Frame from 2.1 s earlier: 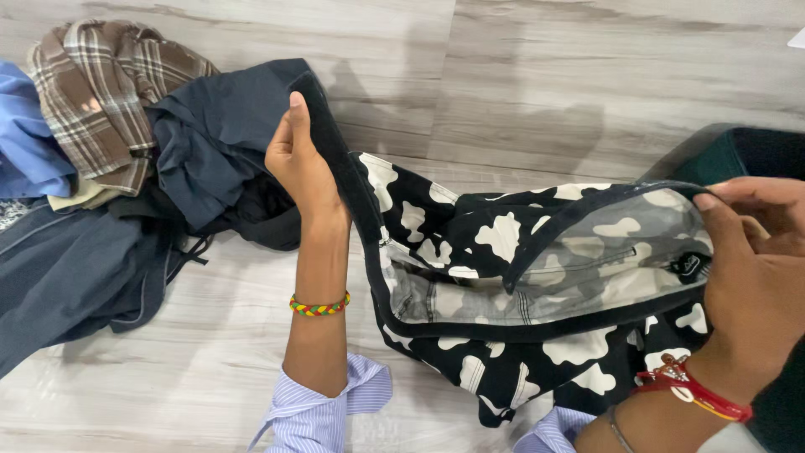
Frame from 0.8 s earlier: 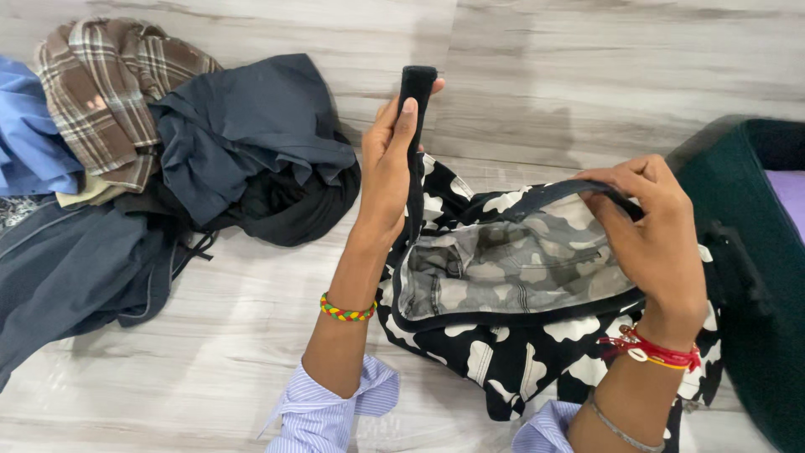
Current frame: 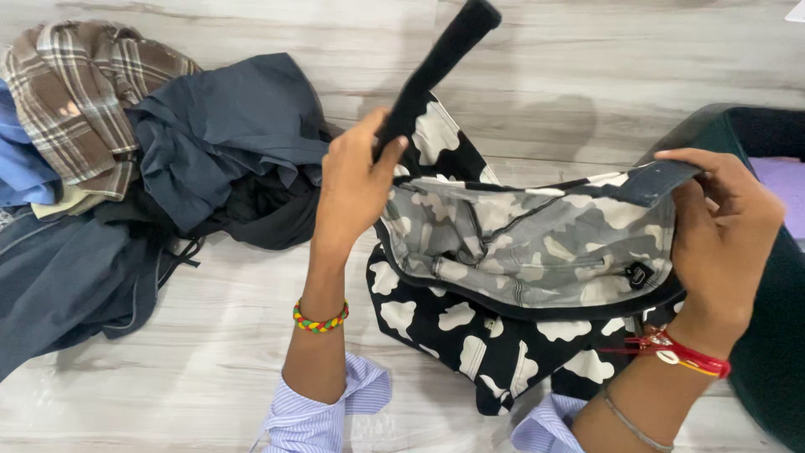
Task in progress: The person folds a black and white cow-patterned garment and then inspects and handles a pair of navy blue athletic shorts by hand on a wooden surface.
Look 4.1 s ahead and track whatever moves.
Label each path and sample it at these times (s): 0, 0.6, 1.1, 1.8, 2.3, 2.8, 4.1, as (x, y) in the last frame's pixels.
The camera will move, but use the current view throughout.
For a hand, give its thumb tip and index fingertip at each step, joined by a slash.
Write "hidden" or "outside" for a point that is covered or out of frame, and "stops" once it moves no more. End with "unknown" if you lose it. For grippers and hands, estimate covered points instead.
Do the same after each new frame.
black and white cow-print pants: (522, 271) (520, 282) (514, 284) (515, 286) (528, 289) (527, 296) (509, 303)
left hand: (410, 150)/(405, 129) (422, 127)/(419, 107) (433, 139)/(430, 116) (443, 158)/(419, 144) (456, 179)/(436, 171) (487, 195)/(475, 180) (507, 219)/(511, 213)
right hand: (685, 176)/(676, 158) (625, 381)/(569, 358) (644, 440)/(595, 405) (658, 399)/(617, 371) (681, 339)/(643, 309) (601, 308)/(598, 268) (548, 261)/(565, 228)

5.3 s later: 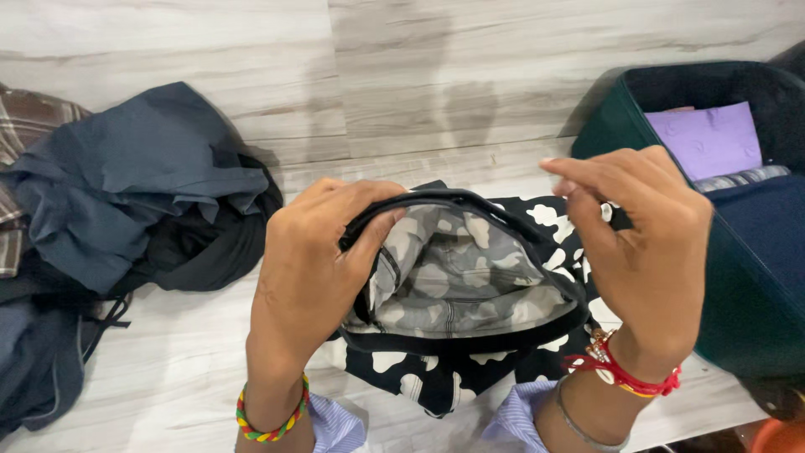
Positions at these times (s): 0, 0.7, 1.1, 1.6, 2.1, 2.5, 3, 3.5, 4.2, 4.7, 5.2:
black and white cow-print pants: (465, 296) (460, 295) (462, 303) (448, 294) (454, 301) (469, 292) (454, 307) (416, 308) (481, 296) (478, 276) (470, 280)
left hand: (401, 210)/(397, 186) (395, 208)/(396, 178) (416, 212)/(414, 193) (407, 231)/(404, 199) (390, 224)/(389, 193) (396, 232)/(398, 216) (401, 255)/(395, 229) (361, 224)/(370, 216) (386, 218)/(399, 201) (340, 213)/(347, 199) (315, 240)/(336, 222)
right hand: (568, 179)/(561, 152) (507, 211)/(495, 174) (468, 219)/(465, 180) (482, 197)/(484, 164) (479, 197)/(475, 172) (493, 181)/(500, 164) (446, 216)/(440, 188) (413, 288)/(406, 237) (463, 259)/(447, 174) (523, 163)/(503, 150) (503, 193)/(484, 173)

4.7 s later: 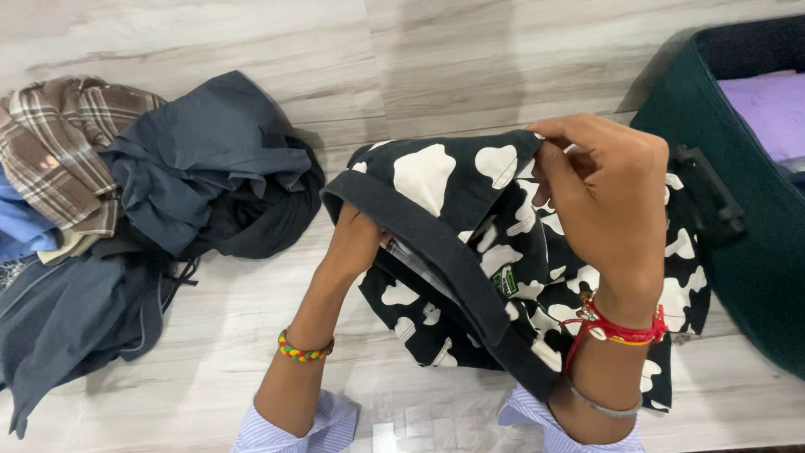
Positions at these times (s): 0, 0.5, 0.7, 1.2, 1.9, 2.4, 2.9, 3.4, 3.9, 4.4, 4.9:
black and white cow-print pants: (509, 258) (497, 260) (477, 261) (474, 251) (488, 235) (470, 242) (478, 258) (484, 263) (459, 267) (462, 271) (482, 273)
left hand: (383, 198)/(389, 185) (356, 221)/(375, 205) (310, 177)/(347, 156) (282, 176)/(345, 144) (387, 160)/(386, 149) (397, 163)/(400, 143) (440, 181)/(419, 230) (399, 175)/(426, 237) (383, 178)/(416, 239) (382, 166)/(405, 227) (422, 217)/(428, 222)
right hand: (545, 141)/(524, 129) (528, 173)/(509, 153) (487, 236)/(465, 187) (462, 195)/(449, 160) (567, 140)/(549, 131) (479, 177)/(450, 149) (464, 206)/(456, 178) (483, 198)/(489, 219) (478, 222)/(481, 246) (453, 181)/(466, 208) (467, 220)/(465, 222)

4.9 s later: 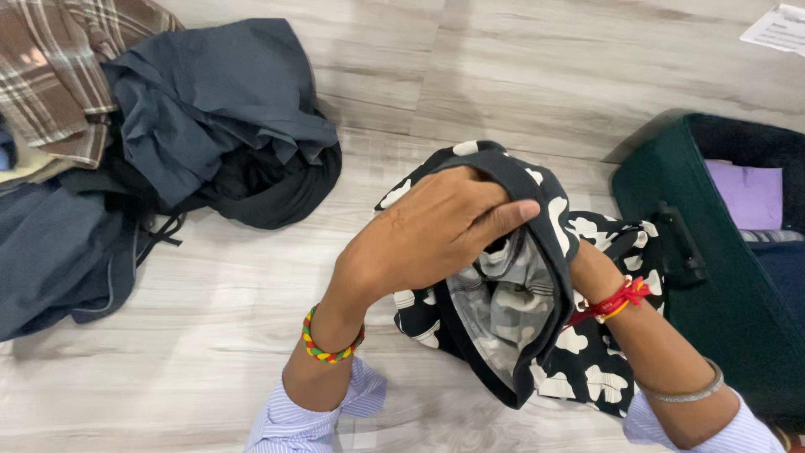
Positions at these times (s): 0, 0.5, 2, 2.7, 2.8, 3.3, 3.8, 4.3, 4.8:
black and white cow-print pants: (522, 277) (530, 279) (604, 300) (560, 266) (550, 269) (528, 310) (530, 309) (503, 319) (545, 321)
left hand: (529, 212)/(508, 218) (532, 253)/(544, 231) (482, 213)/(504, 164) (427, 112)/(397, 86) (488, 150)/(452, 96) (557, 248)/(554, 214) (526, 246)/(510, 238) (320, 112)/(337, 139) (413, 373)/(401, 267)
right hand: (492, 224)/(484, 226) (522, 269)/(514, 245) (723, 270)/(739, 198) (711, 192)/(734, 153) (676, 203)/(702, 164) (544, 239)/(562, 217) (515, 264)/(519, 245) (619, 277)/(611, 308) (696, 305)/(667, 273)

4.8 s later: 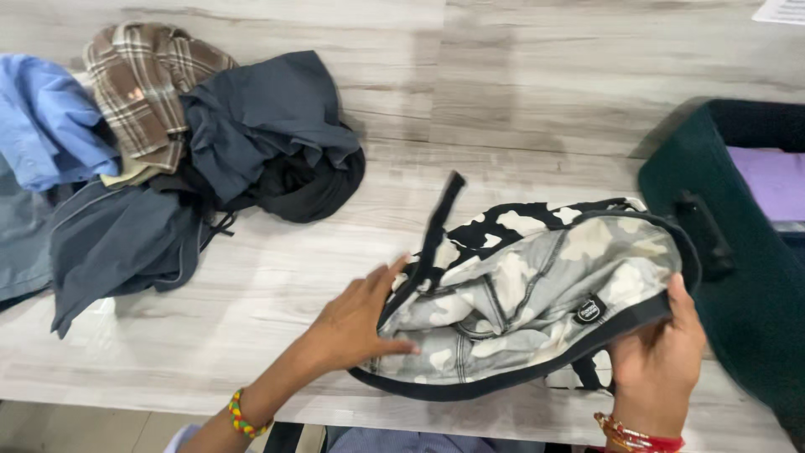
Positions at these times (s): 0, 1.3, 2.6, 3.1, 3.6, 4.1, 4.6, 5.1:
black and white cow-print pants: (528, 296) (500, 239) (497, 221) (490, 225) stops
left hand: (409, 343)/(399, 249) (404, 174)/(411, 150) (460, 127)/(458, 108) (460, 137)/(473, 110) (449, 140)/(483, 124) (479, 166)/(490, 130) (478, 167)/(482, 137) (461, 144)/(459, 119)
right hand: (682, 278)/(655, 249) (589, 139)/(584, 128) (597, 154)/(609, 135) (552, 143)/(563, 129) (544, 143)/(552, 130) (548, 144)/(561, 130) (560, 149)/(625, 94) (552, 137)/(573, 133)

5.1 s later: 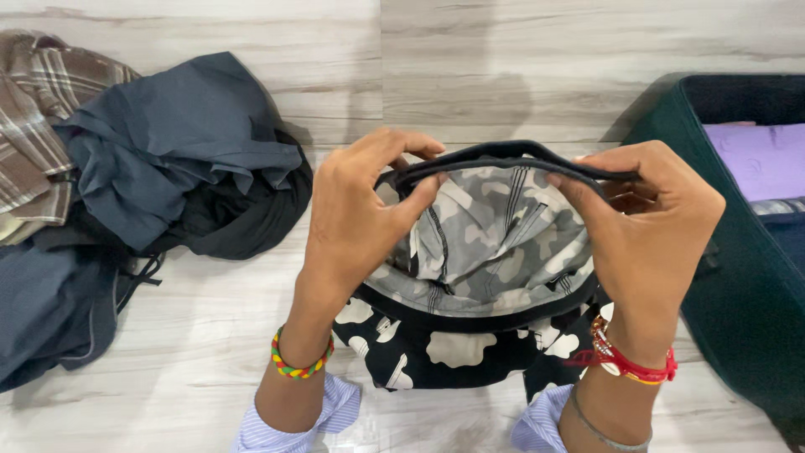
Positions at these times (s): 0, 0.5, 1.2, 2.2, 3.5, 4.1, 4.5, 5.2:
black and white cow-print pants: (478, 277) (479, 283) (505, 264) (522, 248) (467, 254) (304, 229) (309, 234) (326, 261)
left hand: (443, 176)/(438, 146) (456, 175)/(466, 155) (433, 185)/(417, 180) (392, 137)/(402, 111) (438, 169)/(407, 81) (46, 120)/outside (23, 163)/outside (79, 109)/(74, 107)
right hand: (554, 163)/(581, 158) (534, 218)/(564, 182) (645, 161)/(679, 155) (695, 149)/(712, 146) (527, 232)/(541, 126) (572, 253)/(562, 228) (569, 291)/(563, 264) (612, 322)/(604, 278)

